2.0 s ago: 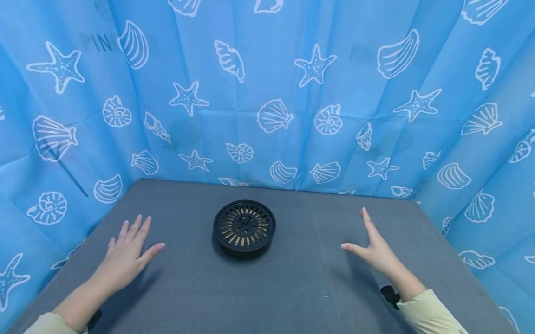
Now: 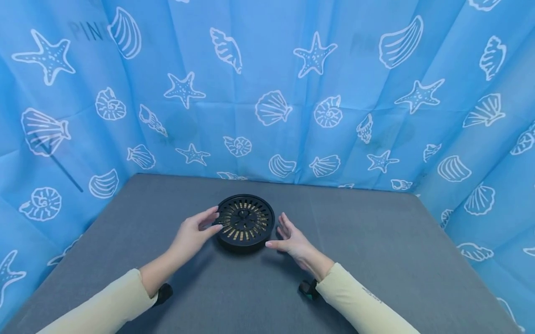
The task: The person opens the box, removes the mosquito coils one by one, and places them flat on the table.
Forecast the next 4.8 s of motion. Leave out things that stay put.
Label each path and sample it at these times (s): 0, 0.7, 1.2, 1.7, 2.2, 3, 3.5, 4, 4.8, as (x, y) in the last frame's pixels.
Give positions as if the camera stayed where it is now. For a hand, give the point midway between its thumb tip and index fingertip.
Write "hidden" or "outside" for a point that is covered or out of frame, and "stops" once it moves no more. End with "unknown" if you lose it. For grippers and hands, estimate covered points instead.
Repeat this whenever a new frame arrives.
black slotted round lid: (243, 219) (243, 219) (246, 219) (247, 219) (247, 219) (247, 219) (247, 219) (246, 218) (230, 208)
left hand: (224, 216) (242, 211) (247, 206) (249, 205) (248, 204) (249, 205) (249, 206) (247, 201) (227, 192)
right hand: (280, 227) (270, 227) stops

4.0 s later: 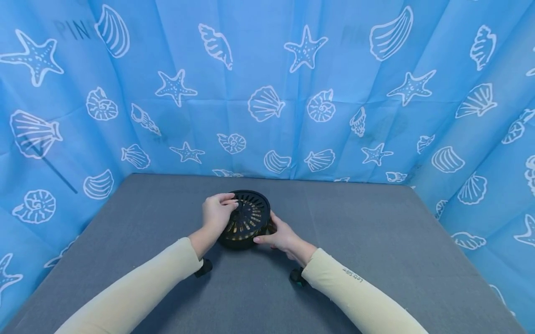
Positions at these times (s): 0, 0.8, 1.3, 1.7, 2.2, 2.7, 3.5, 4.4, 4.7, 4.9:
black slotted round lid: (242, 214) (225, 205) (198, 207) (179, 215) (161, 222) (156, 225) (153, 226) stops
left hand: (242, 198) (222, 189) (195, 192) (177, 201) (159, 209) (154, 211) (152, 214) (156, 203) (184, 207) (196, 208)
right hand: (266, 222) (266, 222) (267, 222) (266, 221) (266, 221) (266, 220) (266, 220) (272, 217) (275, 210) (275, 208)

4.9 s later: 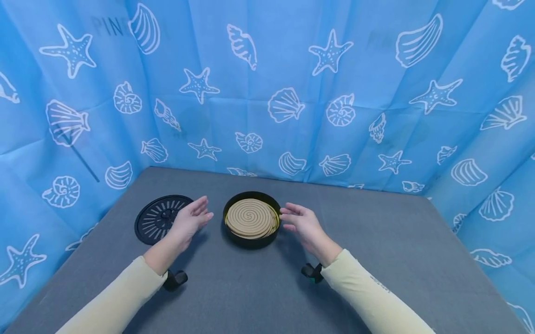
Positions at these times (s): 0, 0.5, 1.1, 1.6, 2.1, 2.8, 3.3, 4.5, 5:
tan spiral mosquito coil: (249, 216) (249, 216) (248, 215) (247, 213) (247, 211) (248, 210) (268, 201) (303, 191) (304, 191)
left hand: (212, 205) (229, 210) (231, 212) unknown
right hand: (290, 209) (285, 208) (282, 206) (281, 200) (274, 201) (268, 204) (290, 199) (324, 191) (325, 192)

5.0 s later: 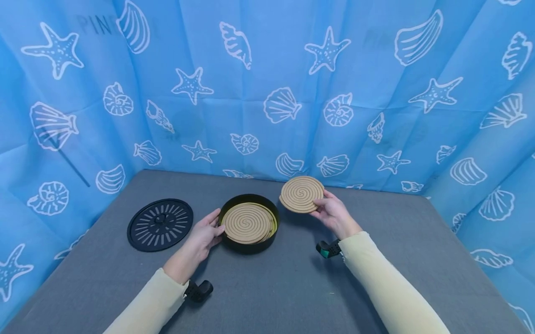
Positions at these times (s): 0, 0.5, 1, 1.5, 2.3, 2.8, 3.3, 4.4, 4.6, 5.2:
right hand: (323, 194) (321, 200) (324, 204) (334, 207) (315, 202) (289, 209) (281, 209) (279, 209) (277, 209) (276, 206)

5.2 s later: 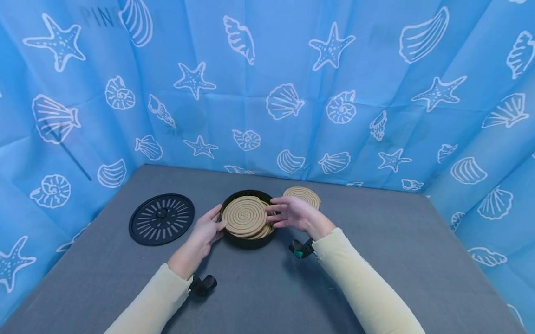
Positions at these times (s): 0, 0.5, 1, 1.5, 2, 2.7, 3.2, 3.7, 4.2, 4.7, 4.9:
tan spiral mosquito coil: (245, 216) (245, 217) (244, 216) (244, 213) (244, 212) (263, 204) (288, 202) (306, 198) (325, 196) (337, 197) (342, 198)
right hand: (277, 202) (279, 201) (277, 201) (273, 199) (261, 205) (283, 200) (309, 199) (329, 196) (348, 195) (359, 197) (364, 198)

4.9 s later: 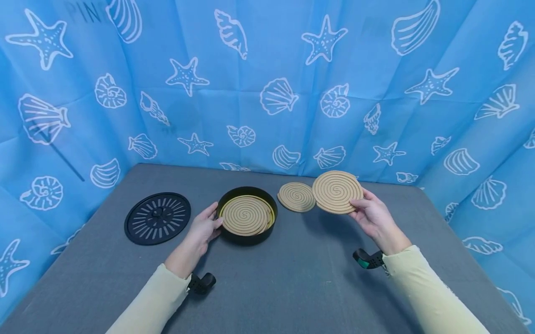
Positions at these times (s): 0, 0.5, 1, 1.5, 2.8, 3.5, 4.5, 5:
tan spiral mosquito coil: (338, 192) (346, 192) (348, 195) (348, 198) (348, 202) stops
right hand: (360, 192) (368, 194) (368, 197) (367, 201) (376, 207) (388, 212) (367, 211) (339, 210)

